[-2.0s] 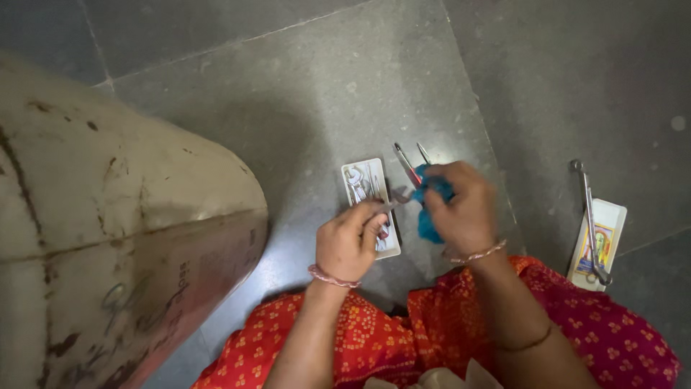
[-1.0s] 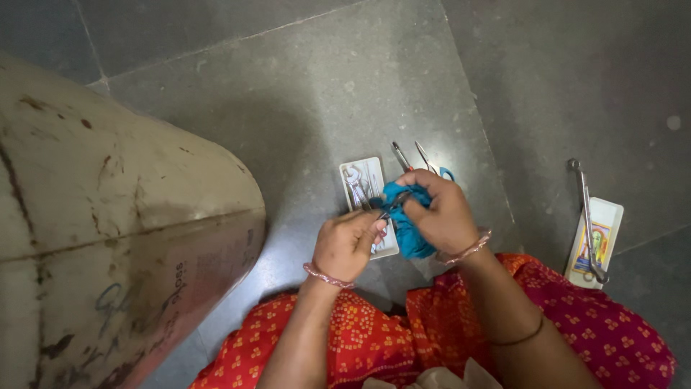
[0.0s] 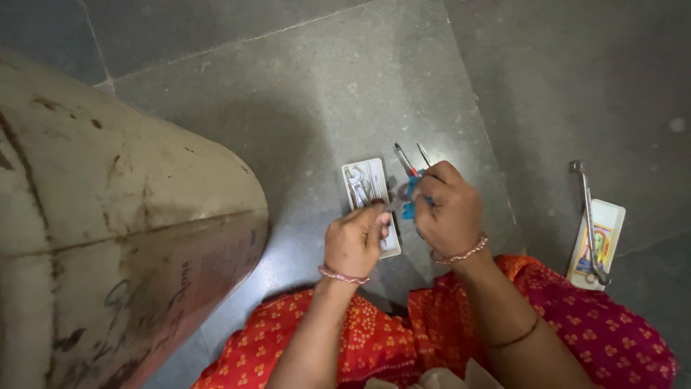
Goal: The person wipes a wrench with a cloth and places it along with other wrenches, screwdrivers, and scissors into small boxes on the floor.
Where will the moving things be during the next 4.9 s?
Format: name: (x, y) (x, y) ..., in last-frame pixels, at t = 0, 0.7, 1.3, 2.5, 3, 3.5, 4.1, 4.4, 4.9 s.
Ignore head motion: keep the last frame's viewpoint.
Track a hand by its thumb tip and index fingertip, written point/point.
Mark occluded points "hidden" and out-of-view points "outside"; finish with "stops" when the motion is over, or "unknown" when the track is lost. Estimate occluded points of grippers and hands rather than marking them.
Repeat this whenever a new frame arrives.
dark open-ended wrench: (385, 207) (397, 201) (407, 196) (376, 204) (384, 209) (345, 189) (354, 226) (374, 265) (382, 261)
teal cloth: (413, 200) (390, 204) (375, 212) (422, 200) (412, 221) (405, 251) (416, 286) (444, 254) (439, 266)
left hand: (386, 214)/(388, 209) (382, 217)/(378, 200) (377, 217)/(377, 228) (374, 215)/(380, 206) (372, 222)/(379, 208) (343, 201)/(346, 186) (363, 236)/(356, 219) (379, 275)/(382, 257) (383, 272)/(394, 261)
right hand: (421, 193)/(416, 191) (392, 200)/(384, 186) (380, 202)/(370, 187) (449, 162)/(425, 173) (408, 199)/(398, 190) (405, 252)/(386, 240) (411, 282)/(394, 260) (440, 241)/(433, 226) (441, 237)/(429, 229)

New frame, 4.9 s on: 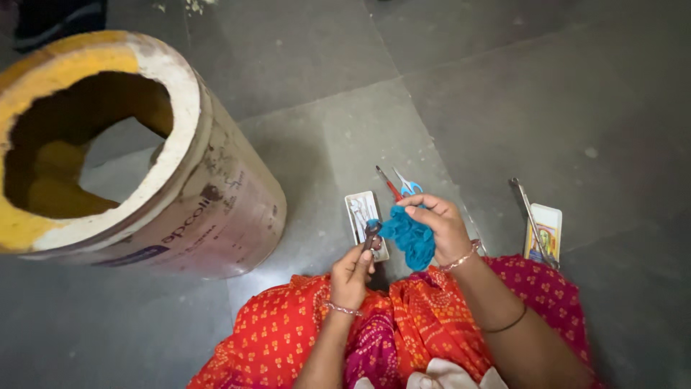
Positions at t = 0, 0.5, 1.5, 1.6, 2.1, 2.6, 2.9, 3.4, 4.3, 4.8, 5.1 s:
dark open-ended wrench: (367, 244) (371, 241) (362, 234) (364, 234) (361, 235) (365, 237) (373, 239) (373, 239) (373, 243) (380, 241) (390, 225)
teal cloth: (410, 234) (402, 244) (410, 211) (410, 210) (410, 218) (401, 228) (399, 233) (417, 209) (391, 231) (402, 237) (415, 218)
left hand: (369, 253)/(378, 245) (374, 244)/(375, 236) (363, 239)/(366, 233) (364, 239)/(367, 232) (362, 239)/(367, 230) (369, 241)/(374, 236) (374, 244)/(375, 236) (378, 245)/(368, 225) (371, 244)/(386, 253) (383, 248)/(385, 252) (380, 242)/(388, 245)
right hand: (410, 210)/(400, 205) (385, 220)/(383, 220) (413, 210)/(412, 182) (413, 206)/(409, 183) (421, 204)/(410, 178) (395, 207)/(391, 200) (387, 222)/(383, 212) (412, 195)/(411, 183) (382, 216)/(379, 209) (394, 219)/(384, 206) (421, 194)/(410, 181)

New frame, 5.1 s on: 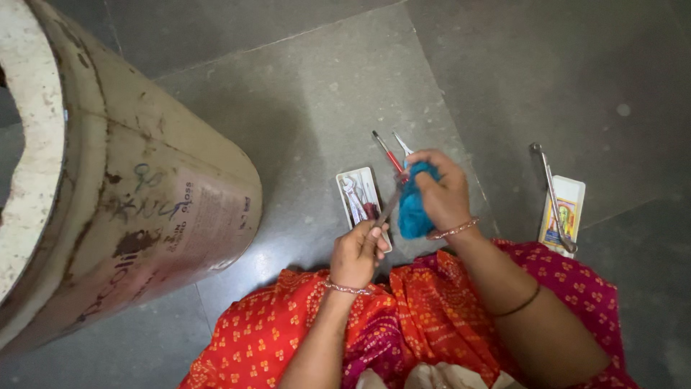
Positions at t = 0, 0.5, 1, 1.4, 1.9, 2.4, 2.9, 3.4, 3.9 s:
dark open-ended wrench: (388, 211) (385, 203) (384, 197) (378, 189) (388, 203) (364, 212) (368, 221) stops
teal cloth: (415, 203) (395, 203) (394, 195) (380, 214) (408, 184) (381, 210) (422, 163) (408, 188) (397, 202)
left hand: (377, 228)/(385, 231) (380, 229)/(390, 235) (376, 230)/(379, 226) (363, 227)/(370, 233) (376, 233)/(382, 238) (356, 224)/(332, 198) (372, 228)/(367, 229) (368, 224)/(369, 226) (369, 226)/(368, 224)
right hand: (421, 178)/(409, 164) (420, 169)/(402, 170) (386, 183)/(385, 187) (369, 204)/(369, 211) (400, 174)/(398, 172) (384, 220)/(376, 197) (405, 177)/(406, 154) (403, 173)/(396, 168) (393, 182)/(380, 179)

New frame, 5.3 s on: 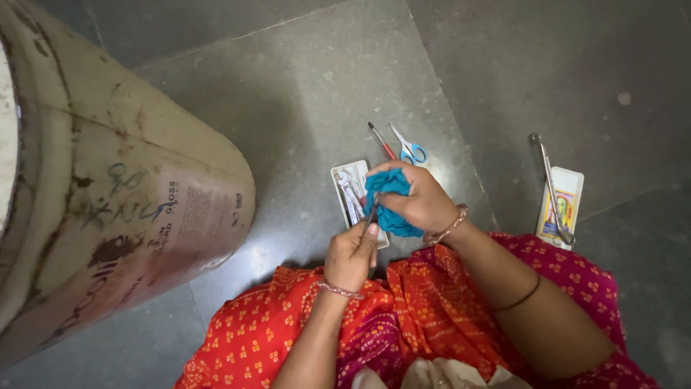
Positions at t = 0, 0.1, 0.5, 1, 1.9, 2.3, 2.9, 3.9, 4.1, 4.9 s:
dark open-ended wrench: (371, 218) (375, 222) (349, 213) (340, 218) (326, 212) (380, 185) (388, 168) stops
teal cloth: (390, 202) (387, 201) (410, 177) (374, 241) (388, 240) (395, 218) (413, 180) (443, 156) (396, 186) (410, 175)
blue-handled scissors: (408, 148) (408, 148) (408, 148) (408, 148) (408, 148) (408, 148) (408, 148) (408, 148) (408, 148) (422, 137)
large red screwdriver: (389, 150) (389, 150) (389, 150) (389, 150) (389, 150) (389, 150) (406, 175) (447, 135) (449, 147) (449, 147)
left hand: (375, 225)/(378, 246) (377, 226)/(376, 249) (333, 208)/(353, 209) (340, 213)/(354, 201) (333, 209)/(330, 201) (350, 209)/(343, 199) (350, 213)/(345, 205) (352, 214)/(347, 208) (352, 215)/(347, 208) (348, 214)/(340, 205)
right hand: (381, 199)/(369, 178) (388, 201)/(374, 177) (412, 181)/(403, 155) (358, 243)/(347, 224) (357, 231)/(355, 222) (386, 190)/(391, 190) (407, 179)/(417, 173) (436, 151)/(450, 148) (383, 179)/(394, 168) (400, 156)/(409, 142)

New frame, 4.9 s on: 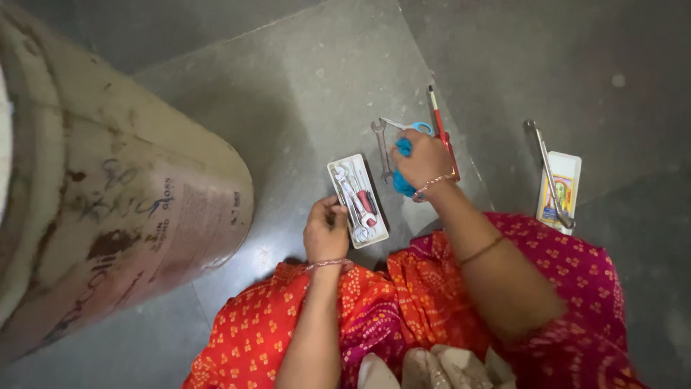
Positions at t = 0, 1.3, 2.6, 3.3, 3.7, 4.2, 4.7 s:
dark open-ended wrench: (383, 151) (383, 151) (376, 145) (372, 160) stops
teal cloth: (403, 168) hidden (378, 178) (396, 181) (435, 192) stops
small white plastic box: (358, 201) (353, 192) (324, 195) (327, 193) (350, 193) (362, 182) (395, 182)
shiny silver open-ended wrench: (352, 204) (345, 181) (355, 159) stops
left hand: (343, 210)/(335, 201) (346, 220)/(336, 211) (321, 216)/(308, 204) (328, 218)/(312, 216) (349, 215)/(338, 206) (368, 223)/(357, 207) (388, 235)/(383, 218)
right hand: (392, 148)/(400, 135) (354, 203)/(355, 188) (381, 177)/(378, 150) (390, 205)/(403, 151) (365, 222)/(362, 195) (374, 196)/(374, 179) (384, 188)/(398, 173)

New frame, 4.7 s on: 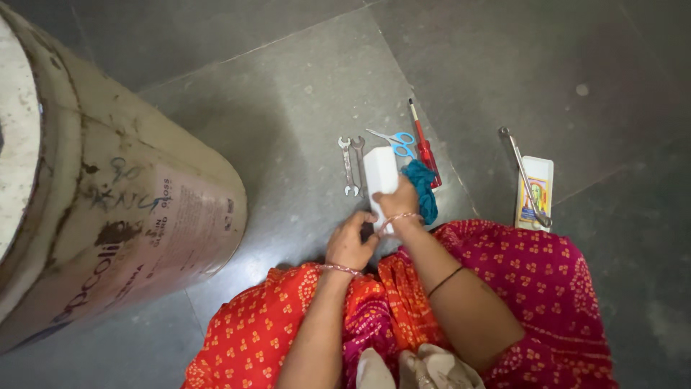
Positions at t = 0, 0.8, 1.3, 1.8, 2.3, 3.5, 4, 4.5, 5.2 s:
dark open-ended wrench: (361, 165) (361, 165) (361, 165) (361, 165) (354, 152) (370, 157) (372, 163) stops
small white plastic box: (383, 187) (406, 161) (313, 195) (325, 204) (330, 202) (328, 202) (328, 200) (326, 198) (323, 197)
shiny silver open-ended wrench: (348, 166) (348, 166) (348, 166) (348, 166) (348, 166) (352, 156) (315, 201) (307, 197) (294, 195)
bunch of wrenches and small screwdrivers: hidden (406, 207) (400, 171) stops
left hand: (377, 235)/(372, 219) (365, 223)/(357, 218) (300, 204)/(299, 197) (315, 211)/(305, 199) (316, 210)/(308, 198) (306, 206)/(306, 200) (306, 208)/(305, 204) (310, 206)/(306, 202) (311, 208)/(309, 200)
right hand: (373, 193)/(386, 179) (415, 160)/(410, 147) (328, 225)/(318, 206) (351, 183)/(358, 175) (354, 173)/(361, 163) (364, 174)/(373, 172) (340, 216)/(341, 212) (334, 206)/(339, 203) (323, 206)/(313, 198)

